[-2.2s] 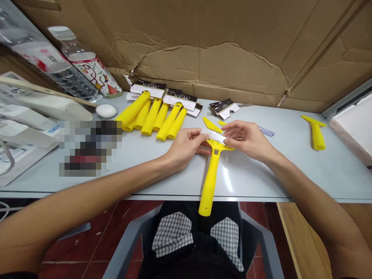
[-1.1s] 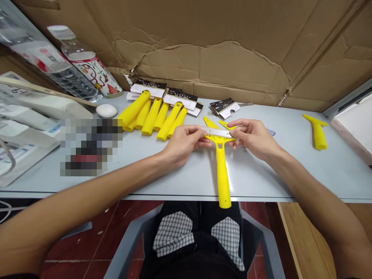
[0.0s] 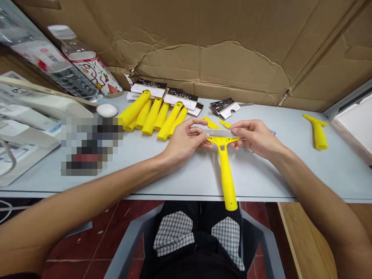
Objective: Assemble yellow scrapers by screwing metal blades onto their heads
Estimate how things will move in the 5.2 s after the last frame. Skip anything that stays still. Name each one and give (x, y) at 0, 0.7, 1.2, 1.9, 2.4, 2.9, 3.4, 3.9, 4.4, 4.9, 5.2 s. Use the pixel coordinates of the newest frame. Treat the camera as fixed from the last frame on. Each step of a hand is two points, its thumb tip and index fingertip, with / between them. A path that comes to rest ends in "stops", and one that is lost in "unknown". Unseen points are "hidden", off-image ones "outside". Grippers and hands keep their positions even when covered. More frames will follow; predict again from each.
yellow scraper handle: (226, 170) (228, 166) (226, 168) (248, 152) (245, 161) (241, 162) (238, 164) (236, 168) (232, 173) (232, 169) (231, 169)
metal scraper blade: (220, 133) (219, 131) (219, 133) (240, 118) (232, 126) (232, 128) hidden hidden hidden hidden hidden
yellow clamp plate: (212, 123) (212, 123) (212, 123) (223, 126) (224, 124) (225, 121) (232, 131) (230, 135) (227, 138) (229, 136) (227, 139)
left hand: (211, 135)/(207, 125) (210, 133)/(209, 128) (210, 134)/(211, 137) (220, 124)/(223, 124) (217, 128)/(219, 125) (224, 128)/(216, 122) (229, 135)/(225, 132) (227, 138)/(221, 130) (227, 141)/(222, 131) (225, 136)/(222, 132) (225, 140)/(220, 129)
right hand: (227, 131)/(228, 132) (229, 131)/(231, 122) (226, 134)/(227, 127) (251, 121)/(253, 110) (243, 129)/(244, 118) (238, 131)/(240, 120) (233, 134)/(237, 128) (235, 137)/(237, 132) (233, 134)/(232, 128) (236, 133)/(235, 130) (234, 136)/(234, 130)

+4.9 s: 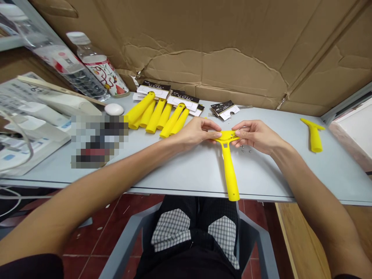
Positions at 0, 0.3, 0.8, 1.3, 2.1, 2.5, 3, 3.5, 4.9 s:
yellow scraper handle: (228, 167) (228, 168) (227, 161) (211, 159) (208, 144) (207, 144) (199, 145) (199, 148) (201, 155)
metal scraper blade: hidden hidden hidden (225, 127) (227, 124) (228, 125) (226, 115) (223, 118) (224, 121)
yellow clamp plate: (226, 136) (225, 139) (225, 132) (222, 131) (224, 128) (225, 129) (222, 119) (221, 123) (221, 126)
small metal screw: hidden hidden hidden hidden hidden hidden hidden (239, 142) (230, 134)
left hand: (224, 136)/(220, 132) (223, 140)/(219, 130) (222, 129)/(223, 133) (221, 119)/(219, 131) (220, 141)/(222, 125) (215, 141)/(221, 125) (224, 137)/(214, 135) (220, 139)/(212, 138) (225, 145)/(217, 141)
right hand: (234, 134)/(233, 131) (232, 137)/(232, 131) (233, 132)/(235, 124) (227, 136)/(229, 127) (227, 135)/(229, 125) (231, 122)/(231, 122) (243, 134)/(240, 134) (246, 144)/(240, 145) (234, 135)/(234, 138)

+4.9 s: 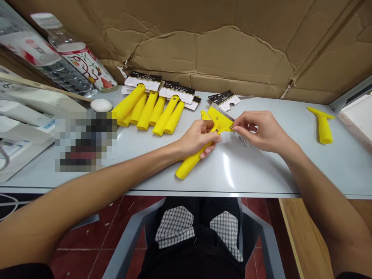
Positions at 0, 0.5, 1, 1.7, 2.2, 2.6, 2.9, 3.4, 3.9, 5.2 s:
metal scraper blade: (223, 112) (222, 114) (215, 107) (213, 109) (215, 110) stops
yellow clamp plate: (220, 119) (220, 119) (214, 113) stops
small metal screw: (231, 128) (229, 129) (223, 118) (222, 121) (223, 122) (223, 122) (224, 122) (224, 123) (223, 124) (222, 121)
purple-handled screwdriver: hidden hidden (260, 120) (250, 120) (249, 121) (248, 123) (248, 122) (249, 123) (249, 123) (251, 116)
left hand: (225, 140)/(216, 136) (226, 142)/(216, 137) (217, 129)/(210, 128) (217, 130)/(212, 128) (219, 133)/(212, 131) stops
right hand: (235, 128)/(235, 132) (232, 127)/(235, 130) (257, 122)/(256, 122) (244, 123)/(241, 123) (245, 122)/(239, 123) (242, 126)/(233, 125) (246, 124)/(239, 125) (246, 125)/(239, 127) (246, 124)/(244, 126) (251, 116)/(253, 112)

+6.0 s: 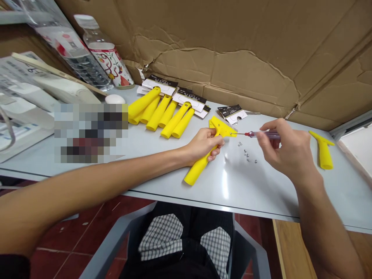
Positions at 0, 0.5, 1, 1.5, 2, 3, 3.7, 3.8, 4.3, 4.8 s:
purple-handled screwdriver: (260, 135) (259, 135) (258, 135) (256, 135) (256, 134) (256, 134) (257, 135) (257, 135) (248, 127) (251, 124)
right hand: (258, 135)/(260, 134) (255, 140)/(260, 136) (254, 137)/(260, 138) (266, 131)/(263, 135) (258, 138)/(252, 133) (260, 133)/(255, 127) (265, 129)/(256, 131) (268, 128)/(256, 125) (249, 115)/(247, 121) (253, 118)/(251, 108)

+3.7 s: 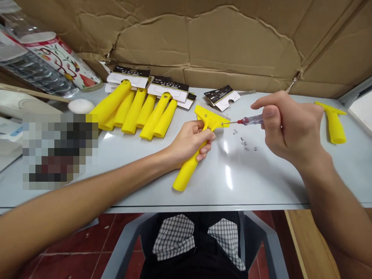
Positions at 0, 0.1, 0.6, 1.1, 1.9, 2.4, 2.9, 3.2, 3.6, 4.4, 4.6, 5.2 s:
metal scraper blade: (214, 111) (215, 112) (209, 110) (205, 107) (207, 108) stops
yellow clamp plate: (212, 116) (212, 117) (207, 115) stops
small metal screw: (223, 124) (224, 125) (217, 123) (213, 120) (216, 120) stops
purple-handled screwdriver: (252, 120) (252, 120) (239, 111) (242, 107) (237, 103) (233, 102) (237, 103) (234, 101) (234, 103) (236, 102) (239, 101) (238, 100)
left hand: (219, 139)/(211, 136) (219, 139)/(211, 135) (216, 136)/(207, 132) (213, 133)/(205, 131) stops
right hand: (261, 110)/(251, 114) (265, 108)/(250, 107) (238, 95)/(238, 104) (242, 97)/(240, 84) (242, 92)/(236, 79) (240, 104)/(252, 92) (242, 91)/(251, 92) (246, 93)/(249, 93) (241, 94)/(249, 91) (239, 94)/(246, 88) (240, 92)/(248, 82) (241, 93)/(251, 83)

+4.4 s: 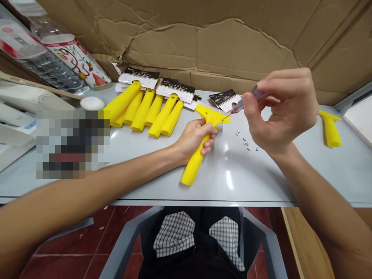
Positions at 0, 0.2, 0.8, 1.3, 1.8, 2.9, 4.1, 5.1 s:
small metal screw: (223, 120) (223, 120) (224, 120) (224, 120) (218, 110) (221, 124) stops
purple-handled screwdriver: (242, 103) (245, 102) (245, 100) (245, 101) (235, 107) (241, 100) stops
left hand: (220, 132)/(211, 130) (220, 132)/(211, 131) (219, 132)/(211, 130) (220, 130)/(212, 127) (215, 114)/(208, 123) (221, 128)/(215, 132) stops
right hand: (245, 96)/(252, 91) (247, 94)/(254, 85) (248, 95)/(256, 86) (244, 93)/(254, 91) (230, 109)/(231, 108) (241, 94)/(252, 81) (243, 100)/(251, 80) (245, 100)/(248, 78)

